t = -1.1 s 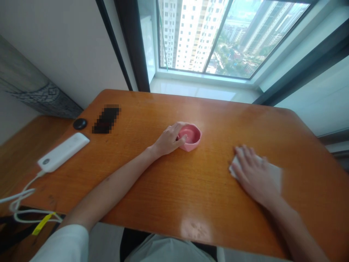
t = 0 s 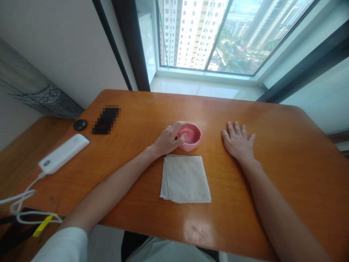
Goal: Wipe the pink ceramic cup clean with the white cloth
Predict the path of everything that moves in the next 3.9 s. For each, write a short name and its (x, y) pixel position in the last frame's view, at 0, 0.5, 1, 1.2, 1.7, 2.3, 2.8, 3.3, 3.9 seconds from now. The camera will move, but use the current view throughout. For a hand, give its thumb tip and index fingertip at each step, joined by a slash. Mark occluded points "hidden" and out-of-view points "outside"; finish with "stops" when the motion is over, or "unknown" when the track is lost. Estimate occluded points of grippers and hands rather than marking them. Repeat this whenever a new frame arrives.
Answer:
white cloth: (185, 179) (185, 179) (185, 179) (185, 179) (185, 179) (185, 179) (178, 183) (205, 172) (188, 131)
left hand: (183, 136)/(190, 126) (183, 136)/(190, 126) (183, 136)/(190, 126) (183, 136)/(190, 126) (183, 136)/(190, 126) (184, 134)/(190, 126) (184, 130)/(191, 126) (184, 130)/(191, 126) (168, 116)/(178, 117)
right hand: (224, 131)/(229, 123) (223, 130)/(228, 123) (224, 130)/(228, 124) (223, 130)/(228, 124) (224, 130)/(228, 124) (209, 153)/(196, 146) (174, 167)/(169, 158) (205, 157)/(206, 161) (181, 147)/(179, 137)

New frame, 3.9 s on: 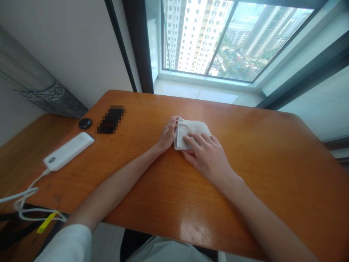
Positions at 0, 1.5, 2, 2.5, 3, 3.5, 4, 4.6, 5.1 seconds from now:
white cloth: (191, 132) (191, 133) (192, 133) (191, 132) (191, 133) (190, 135) (188, 137) (184, 141) (208, 135)
left hand: (173, 118)/(182, 119) (173, 116)/(181, 120) (173, 117)/(181, 119) (173, 117)/(182, 120) (173, 117)/(181, 120) (174, 117)/(182, 120) (174, 118)/(182, 120) (175, 116)/(183, 121) (180, 119)/(167, 137)
right hand: (185, 148)/(183, 138) (184, 143)/(186, 127) (186, 141)/(186, 128) (187, 141)/(185, 129) (186, 141)/(184, 131) (183, 142)/(184, 145) (185, 141)/(185, 144) (183, 143)/(185, 145) (199, 131)/(202, 144)

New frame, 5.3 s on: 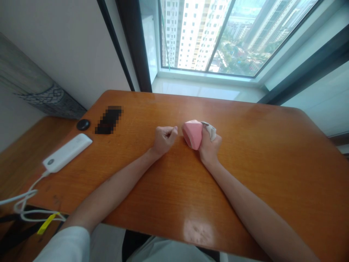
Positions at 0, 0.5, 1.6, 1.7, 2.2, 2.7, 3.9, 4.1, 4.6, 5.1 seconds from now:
pink ceramic cup: (193, 135) (194, 136) (193, 138) (194, 139) (192, 141) stops
white cloth: (209, 131) (211, 130) (210, 132) (211, 132) (209, 132) (208, 132) (206, 135) (206, 134) (201, 133) (207, 133)
left hand: (179, 126)/(166, 140) (193, 153)/(199, 133) (194, 157)/(191, 122) (193, 162)/(193, 124) (192, 158)/(193, 127) (194, 161)/(194, 124) (193, 150)/(190, 129) (195, 155)/(192, 126) (193, 161)/(198, 134) (196, 144)/(192, 128)
right hand: (201, 125)/(198, 132) (205, 125)/(198, 128) (207, 126)/(198, 134) (208, 125)/(199, 134) (205, 126)/(198, 138) (206, 125)/(198, 137) (203, 128)/(193, 141) stops

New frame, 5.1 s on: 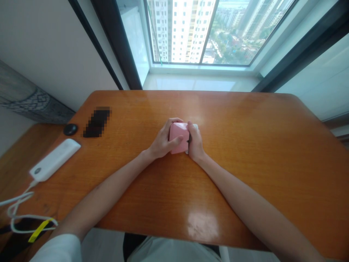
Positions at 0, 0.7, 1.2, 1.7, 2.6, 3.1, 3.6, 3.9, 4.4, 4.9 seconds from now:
left hand: (184, 140)/(181, 124) (184, 155)/(183, 125) (181, 141)/(179, 124) (181, 160)/(183, 127) (183, 146)/(179, 120) (185, 158)/(183, 125) (184, 138)/(180, 123) (186, 159)/(183, 122) (186, 156)/(183, 124) (186, 147)/(179, 119)
right hand: (192, 120)/(184, 134) (188, 119)/(184, 132) (187, 121)/(181, 134) (186, 120)/(184, 133) (184, 122)/(184, 134) (187, 120)/(184, 133) (186, 122)/(182, 134) (186, 121)/(185, 134) (189, 120)/(183, 133) (185, 121)/(183, 133)

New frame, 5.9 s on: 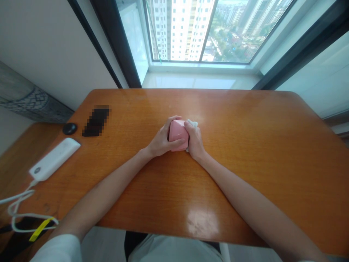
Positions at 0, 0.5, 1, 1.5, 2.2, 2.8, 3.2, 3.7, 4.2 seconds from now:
left hand: (185, 143)/(181, 119) (184, 155)/(184, 123) (183, 157)/(181, 118) (184, 153)/(182, 122) (182, 155)/(184, 124) (182, 157)/(180, 117) (185, 151)/(180, 121) (183, 157)/(185, 126) (185, 146)/(179, 120)

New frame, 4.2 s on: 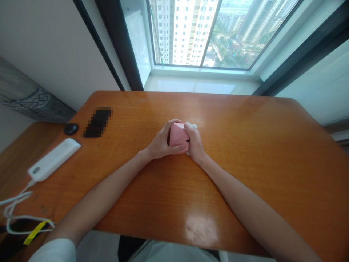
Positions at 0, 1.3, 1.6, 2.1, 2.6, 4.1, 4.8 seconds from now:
left hand: (185, 150)/(180, 123) (183, 158)/(185, 128) (184, 154)/(186, 128) (184, 154)/(186, 128) (186, 152)/(185, 126) (177, 132)/(180, 126) (183, 160)/(187, 136)

